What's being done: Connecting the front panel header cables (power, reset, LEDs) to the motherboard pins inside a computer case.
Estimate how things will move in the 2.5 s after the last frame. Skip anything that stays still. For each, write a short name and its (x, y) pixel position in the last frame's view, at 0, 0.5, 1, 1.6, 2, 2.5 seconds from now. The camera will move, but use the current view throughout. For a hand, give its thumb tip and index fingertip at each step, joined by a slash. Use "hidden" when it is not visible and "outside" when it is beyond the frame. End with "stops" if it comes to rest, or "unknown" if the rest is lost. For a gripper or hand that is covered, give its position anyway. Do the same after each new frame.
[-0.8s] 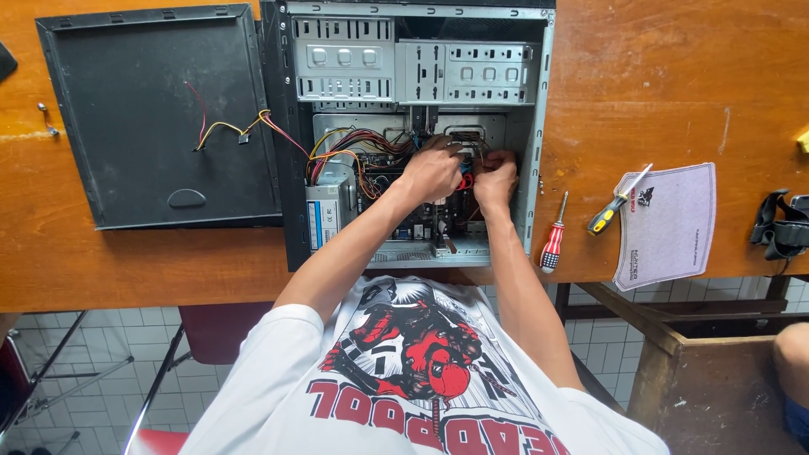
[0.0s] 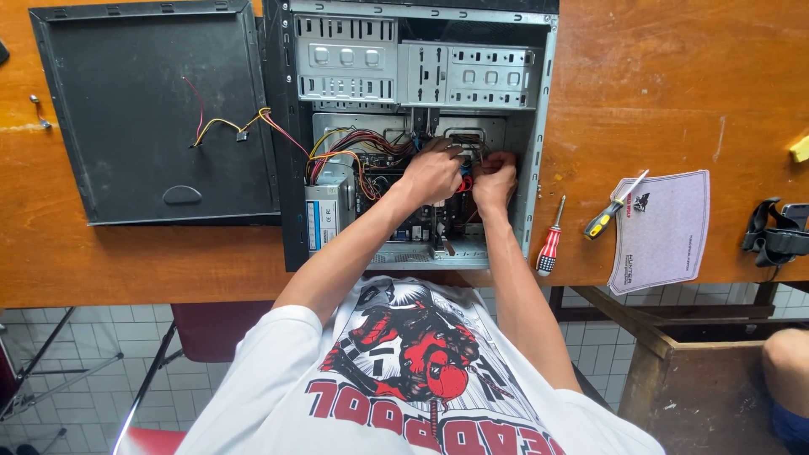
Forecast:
thin front panel header wire bundle: (479, 159) (478, 160) (483, 166) (469, 166) (473, 154) (471, 186)
left hand: (456, 171)/(462, 160) (460, 174)/(468, 158) (357, 254)/(371, 242) (351, 253)/(356, 238) (349, 249)/(353, 238) (333, 256)/(339, 245)
right hand: (479, 168)/(488, 159) (477, 163)/(481, 152) (485, 159)/(484, 159) (466, 165)/(466, 166) (467, 152)/(470, 152) (477, 273)/(472, 266)

